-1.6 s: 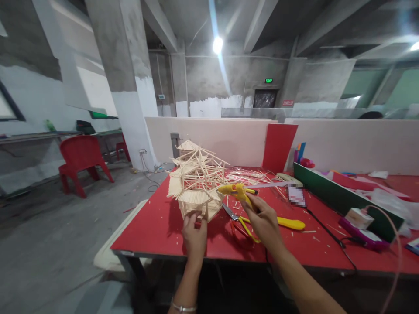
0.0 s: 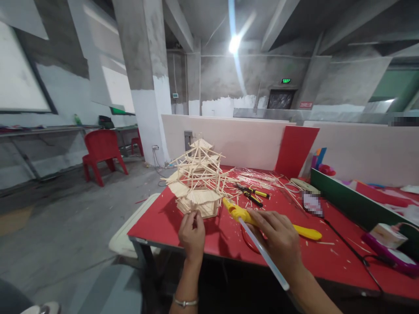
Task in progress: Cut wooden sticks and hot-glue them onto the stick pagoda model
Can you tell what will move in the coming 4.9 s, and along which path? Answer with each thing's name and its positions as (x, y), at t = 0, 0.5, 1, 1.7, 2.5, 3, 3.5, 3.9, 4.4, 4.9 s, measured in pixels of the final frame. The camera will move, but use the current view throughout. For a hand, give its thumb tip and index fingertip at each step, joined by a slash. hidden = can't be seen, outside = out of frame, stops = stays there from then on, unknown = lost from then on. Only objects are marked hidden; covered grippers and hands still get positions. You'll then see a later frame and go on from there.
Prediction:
yellow hot glue gun: (238, 213) (233, 214) (233, 218) (285, 186) (260, 191) (262, 198) stops
left hand: (198, 213)/(200, 212) (202, 216)/(204, 215) (203, 217)/(206, 216) (226, 214)/(228, 213) (226, 210)/(227, 210) (218, 206)/(214, 216) (216, 208)/(216, 218) (217, 210)/(217, 210) unknown
right hand: (250, 224)/(248, 211) (246, 224)/(243, 211) (246, 227)/(242, 214) (285, 196)/(282, 194) (267, 192)/(264, 191) (246, 191)/(241, 187) (225, 192)/(216, 188) (226, 192)/(218, 187) unknown

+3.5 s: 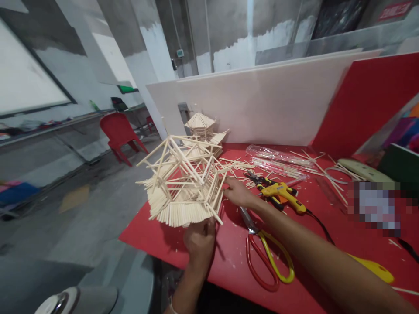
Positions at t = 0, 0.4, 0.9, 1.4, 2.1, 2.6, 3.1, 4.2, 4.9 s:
stick pagoda model with open roof frame: (185, 182) (187, 182) (188, 190) (188, 190) (186, 187) (188, 186) (185, 188) (181, 191) (181, 189)
left hand: (211, 216)/(212, 227) (211, 221)/(212, 218) unknown

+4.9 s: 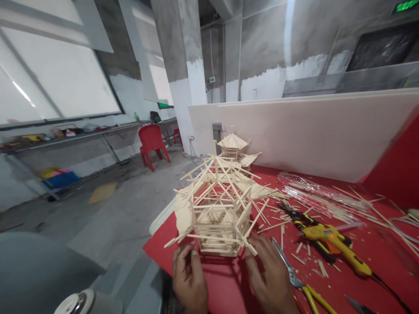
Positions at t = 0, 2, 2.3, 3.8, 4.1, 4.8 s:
left hand: (194, 252)/(194, 246) (233, 244)/(228, 240) (233, 245)/(226, 246) (214, 242)/(212, 235) (212, 243)/(208, 235) (223, 255)/(225, 253)
right hand: (250, 253)/(243, 243) (246, 262)/(232, 248) (248, 262)/(236, 250) (245, 265)/(235, 260) (247, 267)/(236, 259) (250, 268)/(237, 258)

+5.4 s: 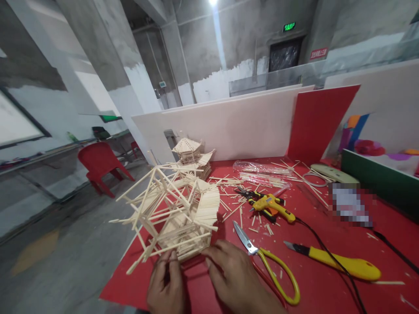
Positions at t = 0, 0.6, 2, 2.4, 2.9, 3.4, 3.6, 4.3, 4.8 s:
left hand: (173, 257)/(173, 250) (173, 257)/(174, 253) (208, 256)/(210, 257) (226, 232)/(229, 227) (228, 229)/(226, 226) (232, 231)/(229, 228) (233, 232)/(232, 230) stops
right hand: (212, 262)/(200, 257) (213, 262)/(206, 265) (233, 222)/(224, 218) (232, 209)/(227, 194) (256, 206)/(250, 205) (266, 228)/(266, 231) (263, 227)/(259, 224) (270, 230)/(270, 233) (256, 235)/(256, 236)

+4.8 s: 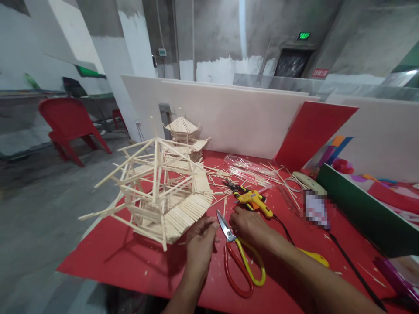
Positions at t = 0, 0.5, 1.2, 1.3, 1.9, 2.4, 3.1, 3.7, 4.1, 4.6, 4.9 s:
short wooden stick: hidden (233, 208) (230, 201) (223, 206) (213, 200) (209, 197) (208, 197) (209, 197) (209, 198) (214, 196) (216, 197)
left hand: (217, 223)/(215, 220) (231, 224)/(231, 235) (238, 230)/(237, 230) (230, 218)/(228, 215) (219, 211)/(218, 216) (213, 206)/(213, 205) (216, 208)/(216, 208) (217, 208)/(217, 210) (218, 207)/(217, 211) (218, 207)/(219, 206) (219, 207)/(219, 206)
right hand: (236, 226)/(235, 227) (236, 215)/(232, 212) (233, 207)/(228, 205) (229, 211)/(221, 208) (220, 204)/(217, 202) (215, 200)/(213, 199) (217, 202)/(212, 198) (218, 200)/(214, 201) (218, 200)/(215, 201) (222, 202)/(219, 199) (223, 203)/(219, 200)

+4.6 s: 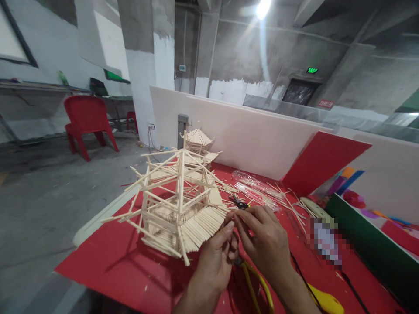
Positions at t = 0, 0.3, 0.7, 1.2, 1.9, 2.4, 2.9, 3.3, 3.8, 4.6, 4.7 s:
yellow hot glue gun: (271, 222) (271, 222) (271, 222) (271, 222) (271, 222) (271, 222) (275, 221) (267, 221) (279, 205) (203, 211) (202, 210)
stick pagoda model with open roof frame: (181, 205) (181, 205) (181, 205) (180, 204) (172, 200) (166, 200) stops
short wooden stick: (230, 211) (232, 213) (231, 212) (231, 212) (219, 219) (206, 224) (209, 224) (208, 228) (200, 242) (192, 235) (192, 235)
left hand: (235, 224)/(233, 223) (236, 224)/(234, 222) (237, 224)/(234, 215) (235, 225)/(231, 217) (216, 232)/(215, 225) (199, 224)/(206, 234) (208, 222)/(208, 229) (213, 233)/(206, 239) (207, 250)/(208, 259) (197, 242)/(203, 251) (197, 242)/(203, 250)
right hand: (238, 219)/(235, 215) (239, 220)/(235, 216) (239, 219)/(235, 216) (245, 230)/(239, 227) (262, 252)/(255, 249) (278, 255)/(272, 250) (283, 236)/(278, 229) (270, 231)/(265, 230) (278, 221)/(274, 217) (236, 210)/(234, 202) (236, 209)/(232, 200)

